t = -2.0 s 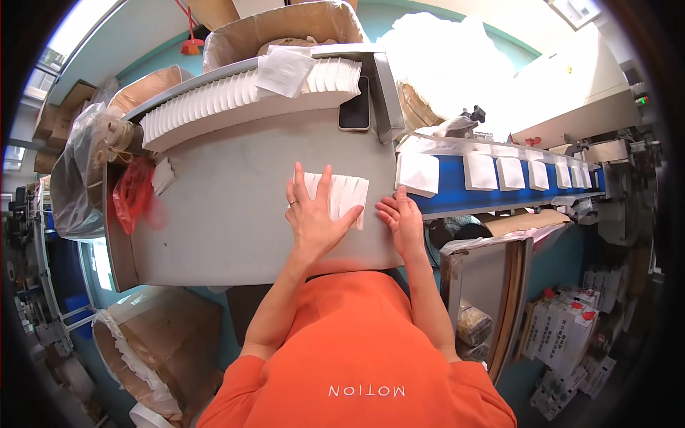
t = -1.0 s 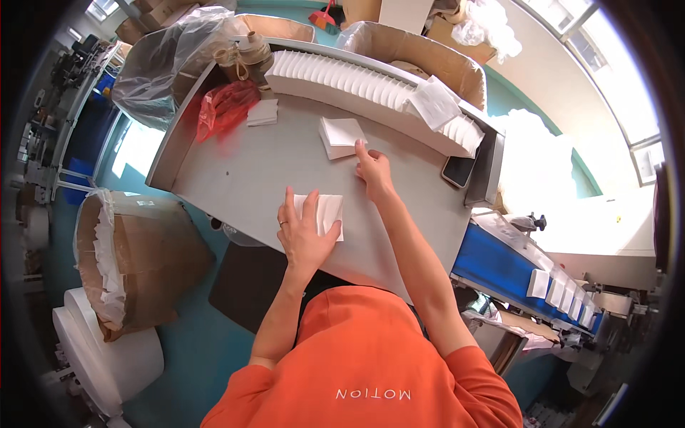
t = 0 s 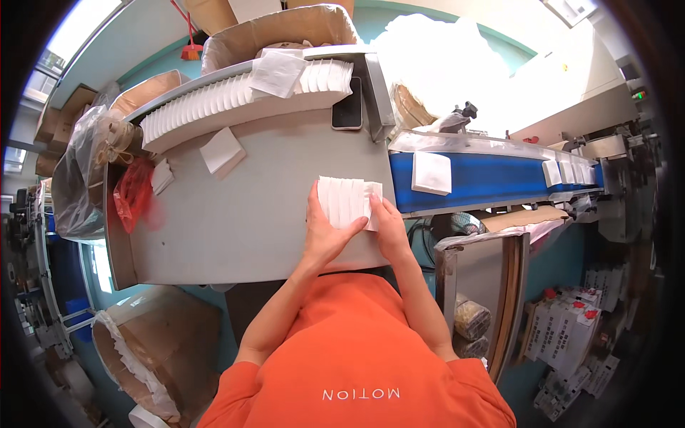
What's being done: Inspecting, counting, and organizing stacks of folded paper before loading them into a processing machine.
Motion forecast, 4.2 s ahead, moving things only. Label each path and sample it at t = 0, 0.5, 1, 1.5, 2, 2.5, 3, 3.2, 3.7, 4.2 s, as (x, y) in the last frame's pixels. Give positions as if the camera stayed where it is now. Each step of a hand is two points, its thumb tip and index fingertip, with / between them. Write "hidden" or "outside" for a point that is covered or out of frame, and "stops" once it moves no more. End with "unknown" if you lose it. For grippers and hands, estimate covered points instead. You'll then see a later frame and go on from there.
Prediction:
bundle of folded white paper stacks: (348, 202) (351, 202) (361, 204) (370, 200) (374, 202) hidden hidden hidden hidden hidden
small stack of folded white paper: (223, 152) (223, 152) (223, 152) (223, 152) (223, 152) (223, 152) (232, 142) (268, 154) (321, 160) (326, 163)
small stack of folded white paper: hidden hidden hidden hidden (408, 173) (381, 188) hidden hidden hidden hidden
left hand: (362, 220)/(320, 184) (364, 215)/(333, 182) (365, 213)/(340, 184) (369, 214)/(351, 188) (376, 227)/(363, 194) (331, 193)/(322, 174) (243, 153)/(218, 159) (275, 157)/(255, 154) (312, 192)/(299, 173) (295, 182)/(291, 174)
right hand: (371, 196)/(364, 198) (371, 204)/(364, 204) (376, 208)/(369, 211) (395, 191)/(388, 197) (407, 191)/(390, 197) (398, 194)/(400, 191) (453, 158)/(477, 157) (367, 153)/(373, 149) (322, 166)/(308, 162) (332, 163)/(315, 156)

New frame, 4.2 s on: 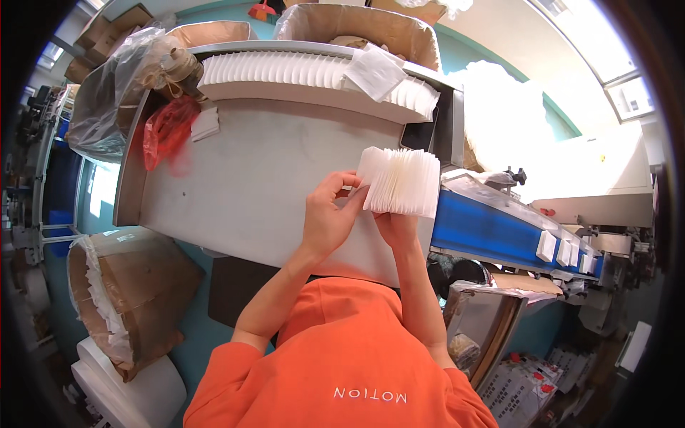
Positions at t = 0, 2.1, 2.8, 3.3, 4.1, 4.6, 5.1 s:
small stack of folded white paper: (400, 182) (353, 159) (395, 207) hidden hidden hidden hidden
round gray wrapped weight: hidden hidden hidden (467, 349) (467, 349) (467, 349) (505, 354)
left hand: (364, 189)/(361, 179) (354, 172)/(347, 141) (266, 165)/(254, 136) (245, 91)/(231, 75) (292, 423)/(307, 424) (462, 309)/(494, 326) (487, 349)/(516, 335)
right hand: (399, 182)/(382, 169) (388, 181)/(395, 149) (405, 224)/(413, 205) (404, 273)/(417, 273) (189, 415)/(189, 415) outside (442, 422)/(444, 420)

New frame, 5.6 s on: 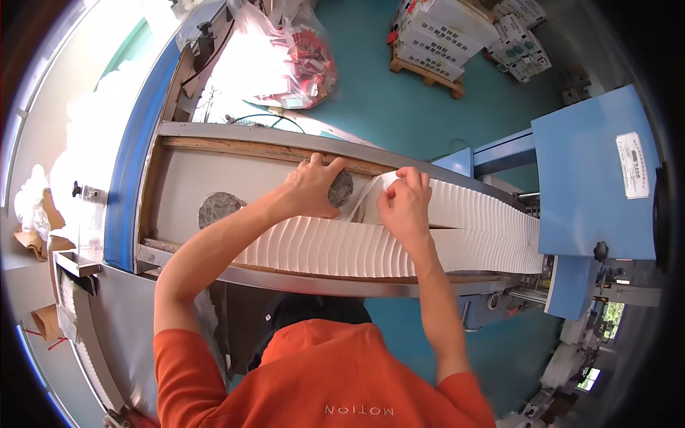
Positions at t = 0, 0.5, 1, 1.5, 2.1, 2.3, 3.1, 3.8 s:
round gray wrapped weight: (338, 187) (363, 188) (364, 186) (364, 186) (364, 186) (364, 186) (364, 186) hidden
fanned stack of folded white paper: hidden hidden hidden hidden hidden hidden (515, 288) (550, 345)
left hand: (334, 212)/(343, 165) (365, 214)/(364, 168) (477, 270)/(497, 262) (478, 270)/(493, 262) (478, 267)/(495, 265) (474, 267)/(490, 264) (501, 283)/(503, 284) (545, 350)/(549, 343)
right hand: (388, 195)/(392, 197) (378, 182)/(389, 183) (492, 272)/(507, 263) (488, 270)/(501, 263) (488, 271)/(499, 265) (490, 269)/(500, 265) (529, 307)/(532, 299) (557, 417)/(556, 406)

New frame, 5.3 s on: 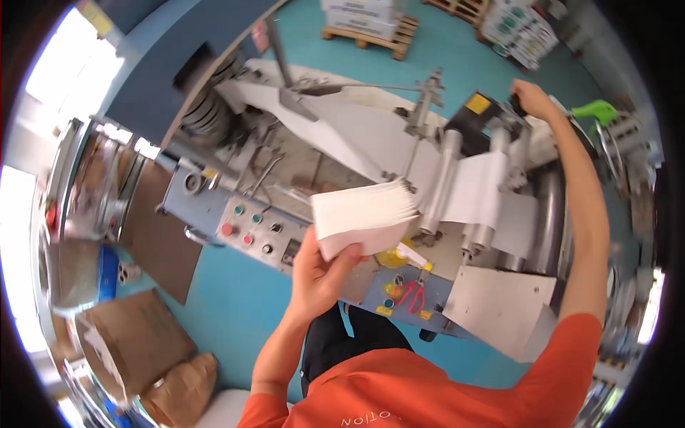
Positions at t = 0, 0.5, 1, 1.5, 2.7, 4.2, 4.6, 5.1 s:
fanned stack of folded white paper: (364, 218) (382, 226) (367, 200) (362, 171) (343, 278) (242, 376) (224, 349) (218, 280)
black adjustment knob: hidden (335, 227) (335, 227) (335, 227) hidden (360, 253) (334, 256) (334, 256)
left hand: (349, 252)/(342, 225) (367, 254)/(360, 231) (354, 229)/(348, 207) (355, 204)/(348, 186) (342, 298)/(342, 288) (241, 384)/(244, 380) (220, 362)/(222, 355) (214, 296)/(214, 287)
right hand: (501, 86)/(508, 89) (492, 84)/(506, 92) (496, 85)/(506, 94) (507, 83)/(517, 84) (515, 120)/(526, 108) (373, 240)/(375, 241) (271, 280)/(268, 277) (390, 138)/(401, 136)

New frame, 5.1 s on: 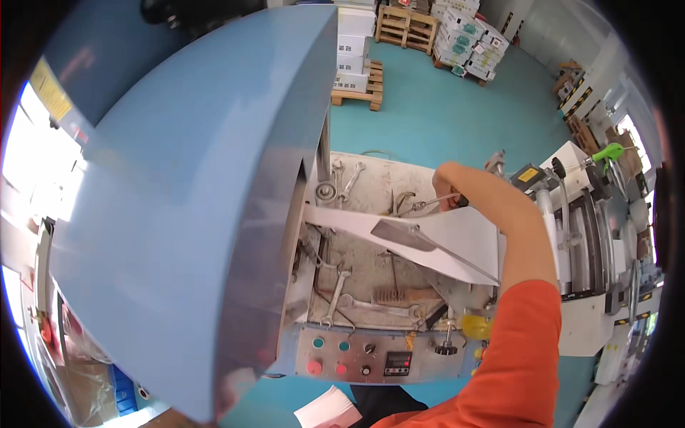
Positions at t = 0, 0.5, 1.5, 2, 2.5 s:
fanned stack of folded white paper: (327, 410) (328, 387) (326, 426) outside outside
black adjustment knob: (446, 349) (446, 349) (446, 349) (469, 335) (462, 339)
left hand: (334, 427)/(324, 416) (337, 405)/(324, 391) outside/(315, 427) outside outside
right hand: (442, 209)/(448, 202) (447, 208)/(456, 206) (444, 338)/(472, 338) (478, 321)/(480, 323) (467, 326)/(470, 330)

